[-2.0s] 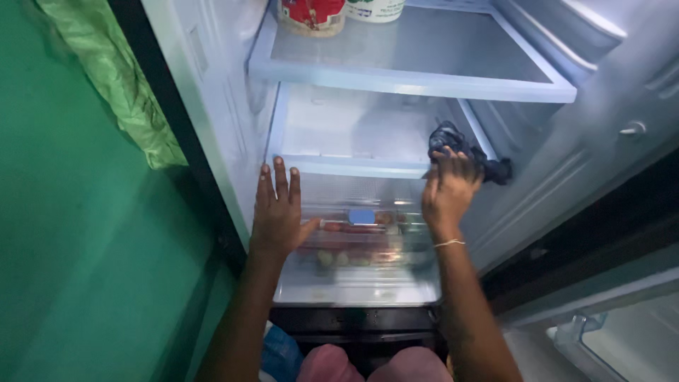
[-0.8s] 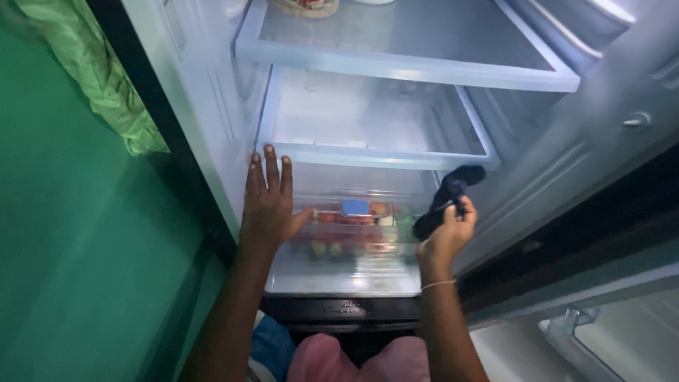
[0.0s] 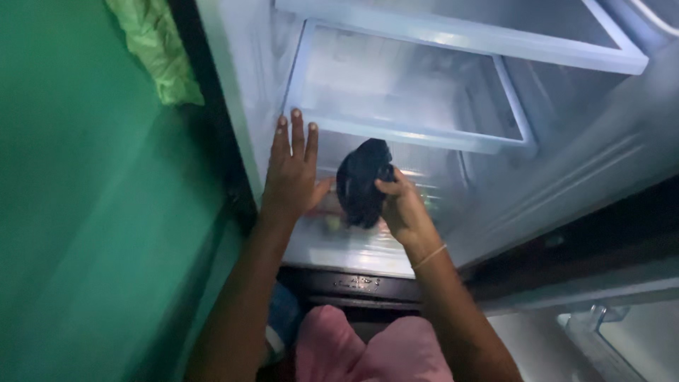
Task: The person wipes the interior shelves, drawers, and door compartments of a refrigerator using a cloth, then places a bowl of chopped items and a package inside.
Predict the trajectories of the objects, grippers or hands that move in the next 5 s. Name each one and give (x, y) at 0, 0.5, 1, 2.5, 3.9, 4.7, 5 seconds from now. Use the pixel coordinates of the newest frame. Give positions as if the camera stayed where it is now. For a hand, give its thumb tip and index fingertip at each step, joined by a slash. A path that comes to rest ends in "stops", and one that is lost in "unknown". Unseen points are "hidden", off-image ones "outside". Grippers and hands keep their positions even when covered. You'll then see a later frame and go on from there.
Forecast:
dark cleaning cloth: (363, 183) (381, 243) (375, 253) stops
blue and white food bag: (281, 322) (281, 322) (280, 309) (283, 311) (397, 84) (359, 35) (362, 40)
left hand: (332, 183)/(310, 123) (279, 285)/(265, 266) (283, 306)/(259, 283) (268, 279)/(268, 279) (314, 13)/outside (343, 62)/(303, 27) (354, 49)/(320, 15)
right hand: (379, 180)/(376, 160) (391, 244)/(389, 225) (351, 295)/(345, 277) (325, 306)/(323, 281) (464, 44)/(432, 65) (409, 22)/(405, 42) (405, 37)/(402, 43)

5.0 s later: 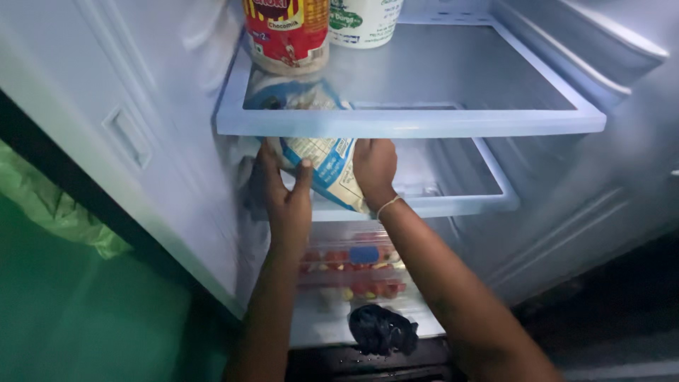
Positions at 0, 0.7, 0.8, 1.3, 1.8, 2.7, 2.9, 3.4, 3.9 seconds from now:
left hand: (309, 162)/(271, 135) (326, 272)/(308, 236) (318, 296)/(306, 261) (263, 291)/(204, 275) (255, 284)/(224, 279) outside/(243, 381) outside outside outside
right hand: (361, 131)/(359, 134) (380, 194)/(387, 170) (401, 238)/(409, 215) (447, 333)/(456, 313) (437, 335)/(442, 316) (460, 377)/(463, 367) outside outside outside

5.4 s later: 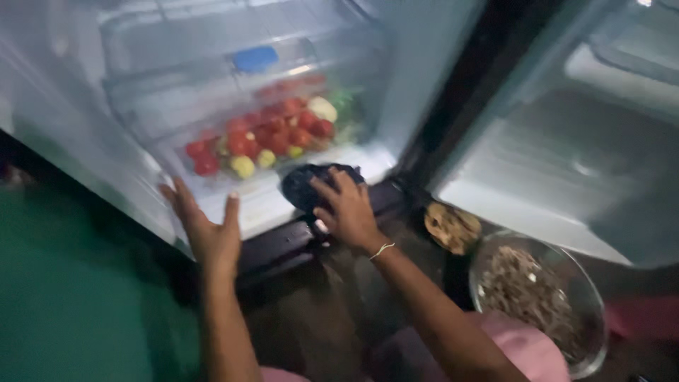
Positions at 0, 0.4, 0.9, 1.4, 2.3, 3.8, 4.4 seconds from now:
dark cleaning cloth: (314, 186) (314, 186) (346, 183) (347, 171) (327, 172) (317, 223) (389, 192)
left hand: (235, 198)/(173, 179) (250, 194)/(190, 172) (180, 203)/(145, 195) (150, 212)/(107, 207) (154, 213)/(104, 205) (162, 218)/(102, 213) (170, 220)/(111, 214)
right hand: (316, 218)/(312, 188) (308, 166)/(337, 125) (374, 168)/(362, 148) (318, 168)/(345, 148) (335, 155)/(332, 147) (332, 244)/(316, 220) (374, 209)/(380, 191)

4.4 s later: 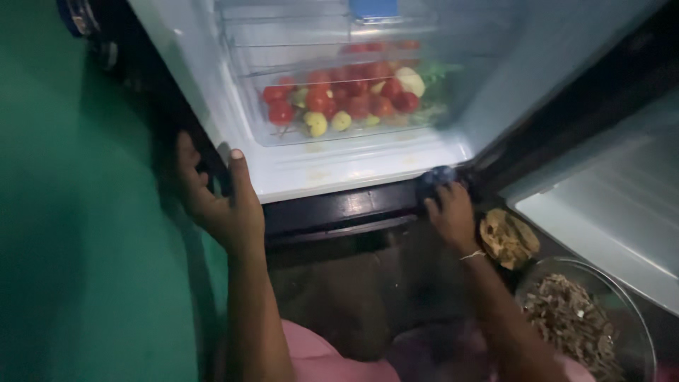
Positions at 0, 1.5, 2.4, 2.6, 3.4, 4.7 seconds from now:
dark cleaning cloth: (440, 184) hidden (459, 210) (449, 210) (400, 210) (303, 222)
left hand: (238, 158)/(185, 138) (345, 203)/(335, 180) (343, 204)/(334, 181) (344, 203)/(333, 181) (293, 177)/(285, 159) (230, 161)/(187, 147)
right hand: (426, 197)/(437, 180) (327, 245)/(320, 229) (454, 193)/(466, 203) (404, 202)/(419, 224) (438, 195)/(442, 183) (301, 246)/(298, 215)

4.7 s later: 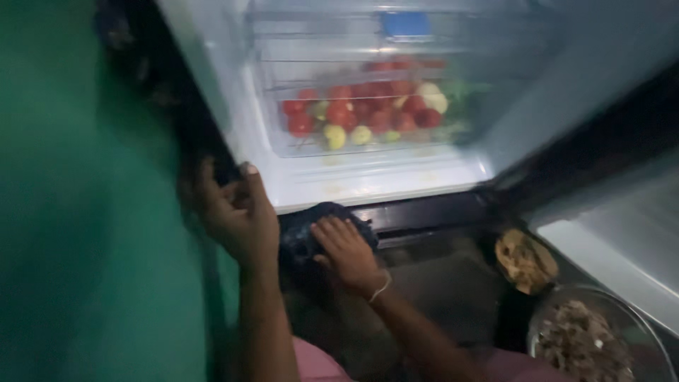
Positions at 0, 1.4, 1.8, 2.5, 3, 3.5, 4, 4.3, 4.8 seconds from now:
dark cleaning cloth: (318, 233) (453, 156) (387, 171) (482, 255) outside outside outside (678, 311) outside
left hand: (252, 171)/(210, 156) (361, 198)/(326, 149) (361, 188)/(323, 143) (362, 212)/(344, 173) (484, 268)/(492, 215) (579, 230)/(592, 156) outside outside (666, 157)/(623, 82)
right hand: (316, 258)/(314, 226) (462, 156)/(477, 132) (356, 181)/(382, 159) (491, 259)/(491, 241) outside (626, 307)/(676, 303) (630, 310)/outside (620, 302)/(664, 300) (631, 287)/(674, 295)

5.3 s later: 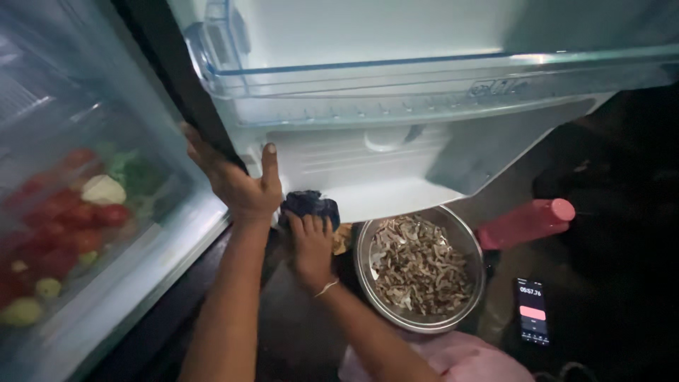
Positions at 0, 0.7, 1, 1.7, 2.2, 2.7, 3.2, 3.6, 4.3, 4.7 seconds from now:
dark cleaning cloth: (310, 208) (435, 205) (306, 237) (281, 179) (260, 231) outside (197, 104) (247, 204) (232, 181) outside
left hand: (272, 148)/(190, 132) (267, 146)/(183, 127) (268, 146)/(187, 125) (206, 169)/(199, 115) (267, 238)/(236, 184) outside (220, 125)/(198, 91) (252, 209)/(238, 186) (236, 193)/(220, 164) outside
right hand: (284, 237)/(289, 210) (412, 220)/(417, 204) (318, 249)/(308, 233) (250, 190)/(269, 166) (281, 233)/(280, 215) (341, 144)/(351, 112) (337, 128)/(364, 101) (341, 125)/(363, 104) (345, 128)/(360, 104) (345, 130)/(360, 104)

